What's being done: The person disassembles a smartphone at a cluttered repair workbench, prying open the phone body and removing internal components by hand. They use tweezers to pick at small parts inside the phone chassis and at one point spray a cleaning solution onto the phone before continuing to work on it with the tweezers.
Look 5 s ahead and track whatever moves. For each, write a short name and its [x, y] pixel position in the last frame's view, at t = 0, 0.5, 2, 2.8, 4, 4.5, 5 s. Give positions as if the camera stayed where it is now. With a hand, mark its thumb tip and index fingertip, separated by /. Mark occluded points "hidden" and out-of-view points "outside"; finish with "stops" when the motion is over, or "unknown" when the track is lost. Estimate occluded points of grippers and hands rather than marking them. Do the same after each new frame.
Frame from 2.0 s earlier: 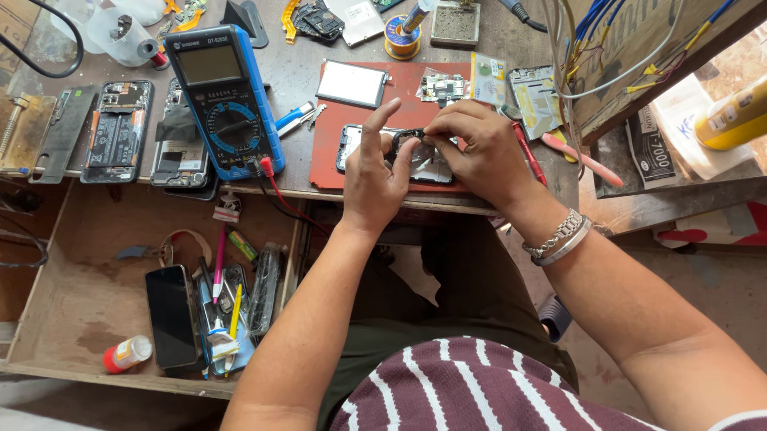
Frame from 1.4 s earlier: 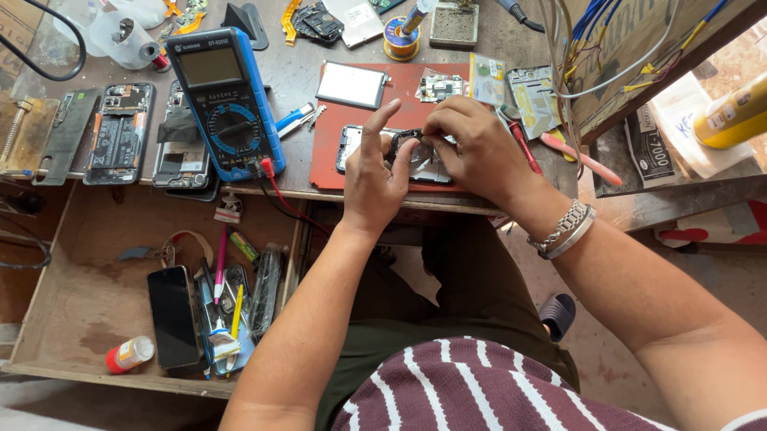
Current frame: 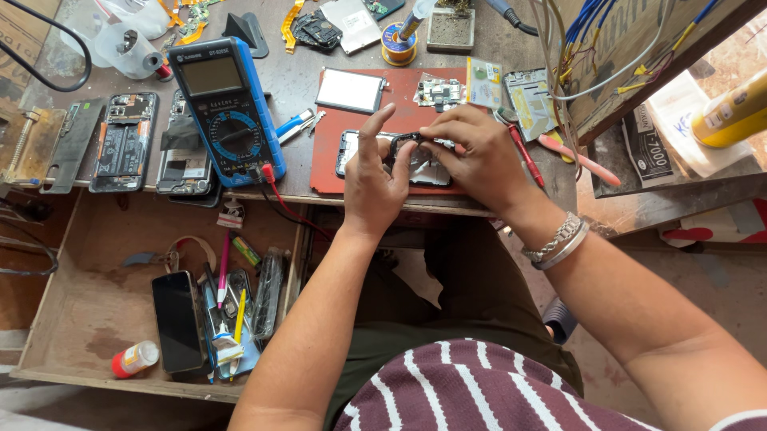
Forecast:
small black and silver phone cover plate: [404, 145] [403, 144] [321, 148] [348, 143] [357, 164] [357, 166] [324, 200]
phone chassis with silver inner plate: [397, 159] [397, 159] [394, 154] [420, 155] [419, 162] stops
left hand: [410, 144]/[385, 104] [407, 143]/[380, 101] [307, 149]/[301, 139] [332, 144]/[322, 129] [344, 155]/[326, 132] [343, 161]/[332, 142] [309, 197]/[301, 181]
right hand: [426, 147]/[425, 130] [427, 146]/[429, 136] [442, 148]/[445, 141] [465, 148]/[468, 140] [488, 114]/[477, 104] [481, 153]/[483, 146] [343, 141]/[328, 136]

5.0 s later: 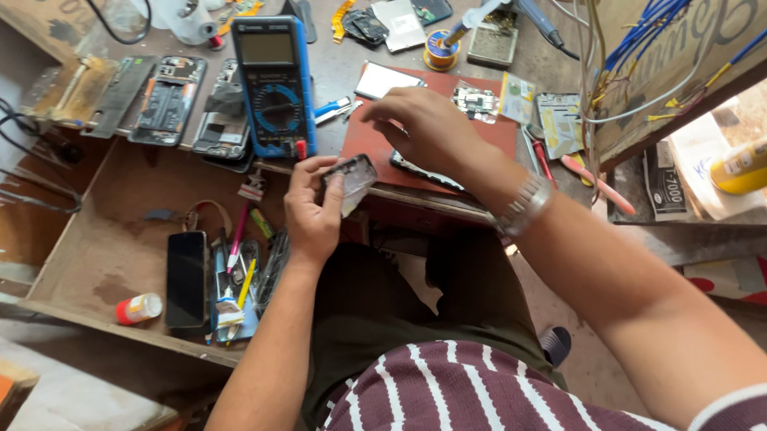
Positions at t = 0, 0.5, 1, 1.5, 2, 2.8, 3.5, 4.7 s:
small black and silver phone cover plate: [351, 181] [348, 186] [346, 184] [349, 173] [390, 163] [429, 196] [428, 199] [429, 203]
small flat metal blade: [352, 110] [352, 110] [357, 114] [397, 124] [441, 135] [442, 182] [436, 186] [436, 191]
left hand: [339, 175]/[333, 159] [337, 178]/[330, 158] [335, 179]/[329, 159] [338, 174]/[333, 157] [392, 173]/[382, 144] [440, 209]/[433, 166] [427, 209]/[432, 168] [425, 209]/[441, 180]
right hand: [380, 127]/[367, 120] [340, 112]/[336, 112] [354, 109]/[355, 109] [351, 100]/[361, 100] [446, 143]/[438, 121] [461, 186]/[461, 174] [454, 193]/[453, 182] [455, 197]/[450, 188]

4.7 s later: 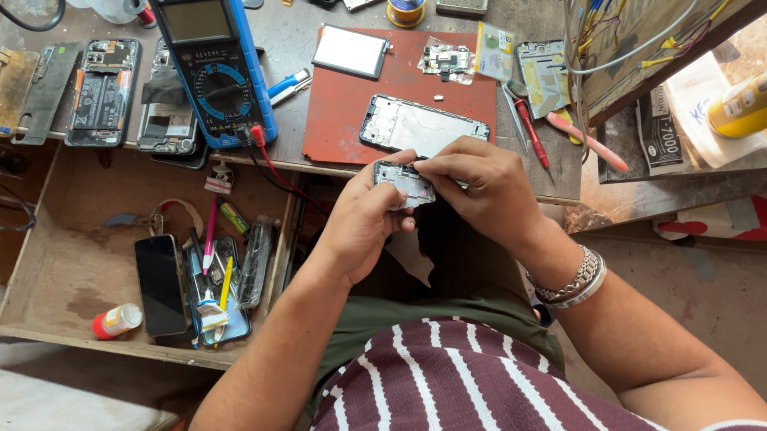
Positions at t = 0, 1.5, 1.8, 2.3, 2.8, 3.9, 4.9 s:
small black and silver phone cover plate: [404, 184] [398, 172] [392, 180] [384, 171] [373, 178] [370, 179] [387, 141]
small flat metal blade: [413, 166] [443, 163] [437, 170] [429, 180] [401, 184] hidden hidden
left hand: [399, 191]/[415, 156] [405, 183]/[385, 147] [400, 176]/[376, 146] [340, 155]/[393, 137] [335, 174]/[341, 162] [339, 183]/[360, 148] [357, 131]/[380, 109]
right hand: [430, 175]/[424, 166] [462, 158]/[455, 153] [428, 214]/[416, 203] [420, 187]/[414, 186] [409, 193]/[409, 176] [391, 207]/[390, 188] [404, 164]/[400, 152]

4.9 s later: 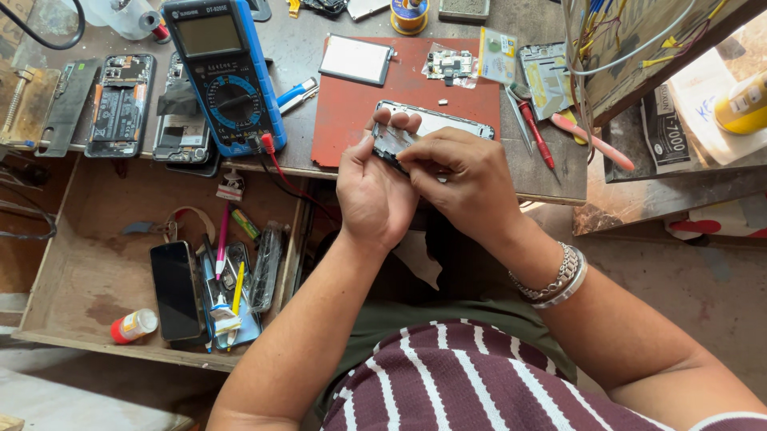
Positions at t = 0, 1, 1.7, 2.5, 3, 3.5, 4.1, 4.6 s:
small black and silver phone cover plate: [393, 146] [395, 155] [401, 160] [401, 162] [404, 163] [400, 160] [410, 171] [423, 173]
left hand: [363, 137]/[385, 115] [366, 148]/[388, 121] [374, 149]/[397, 122] [371, 152]/[395, 131] [375, 157]/[394, 133] [374, 159]/[391, 135] [384, 159]/[405, 138] [381, 150]/[419, 134]
right hand: [410, 168]/[406, 156] [411, 173]/[405, 163] [420, 170]/[412, 162] [418, 179]/[415, 166] [416, 181]/[412, 170] [412, 186]/[407, 172] [419, 173]/[414, 161] [443, 164]/[442, 144]

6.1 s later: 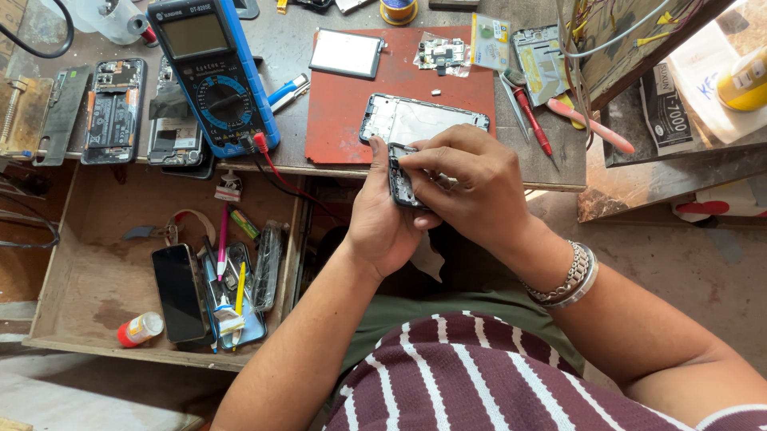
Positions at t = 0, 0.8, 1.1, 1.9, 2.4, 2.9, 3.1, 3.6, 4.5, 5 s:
small black and silver phone cover plate: [410, 178] [412, 184] [414, 187] [414, 186] [415, 187] [414, 187] [412, 190] [415, 191] [391, 199] [327, 190]
small flat metal blade: hidden hidden hidden hidden hidden hidden hidden hidden [418, 108] [350, 103]
left hand: [370, 142]/[429, 150] [376, 141]/[430, 159] [381, 142]/[427, 162] [382, 140]/[428, 158] [381, 143]/[432, 162] [380, 147]/[430, 165] [383, 146]/[428, 167] [386, 148]/[431, 168] [356, 166]/[404, 171] [326, 198]/[326, 169]
right hand: [413, 172]/[408, 155] [418, 161]/[410, 154] [418, 161]/[412, 156] [424, 163]/[420, 155] [422, 170]/[416, 155] [416, 178]/[412, 163] [421, 171]/[412, 159] [425, 167]/[420, 157] [431, 114]/[427, 101] [349, 83]/[346, 80]

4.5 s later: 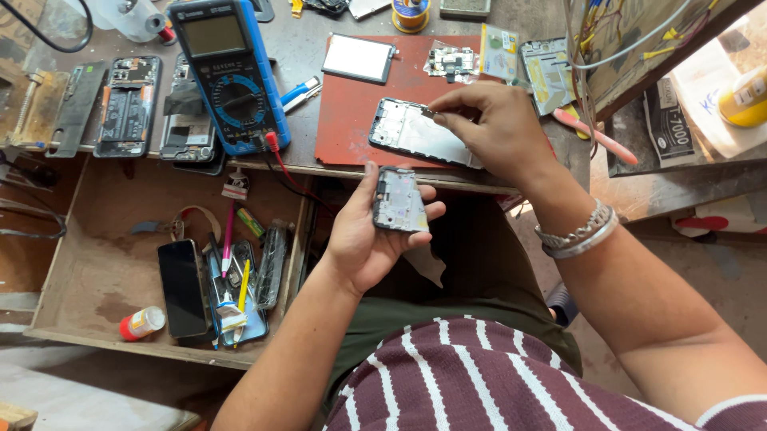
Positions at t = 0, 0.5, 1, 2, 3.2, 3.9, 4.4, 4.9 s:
small black and silver phone cover plate: [399, 200] [337, 189] [325, 196] [342, 181] [382, 168] [410, 177] stops
small flat metal blade: [428, 113] [361, 106] stops
long silver tweezers: [302, 98] [302, 98] [302, 98] [395, 65] [479, 100] [516, 164] [489, 162] [484, 143]
left hand: [366, 167]/[412, 173] [336, 197]/[336, 169] [323, 202]/[325, 175] [347, 182]/[330, 162] [396, 185]/[367, 144] [410, 199]/[406, 152] stops
right hand: [441, 118]/[437, 106] [361, 87]/[358, 83] [297, 85]/[299, 88] [440, 68]/[452, 63] [465, 164]/[499, 125] [475, 156]/[462, 151] [437, 157]/[440, 149] [433, 150]/[437, 145]

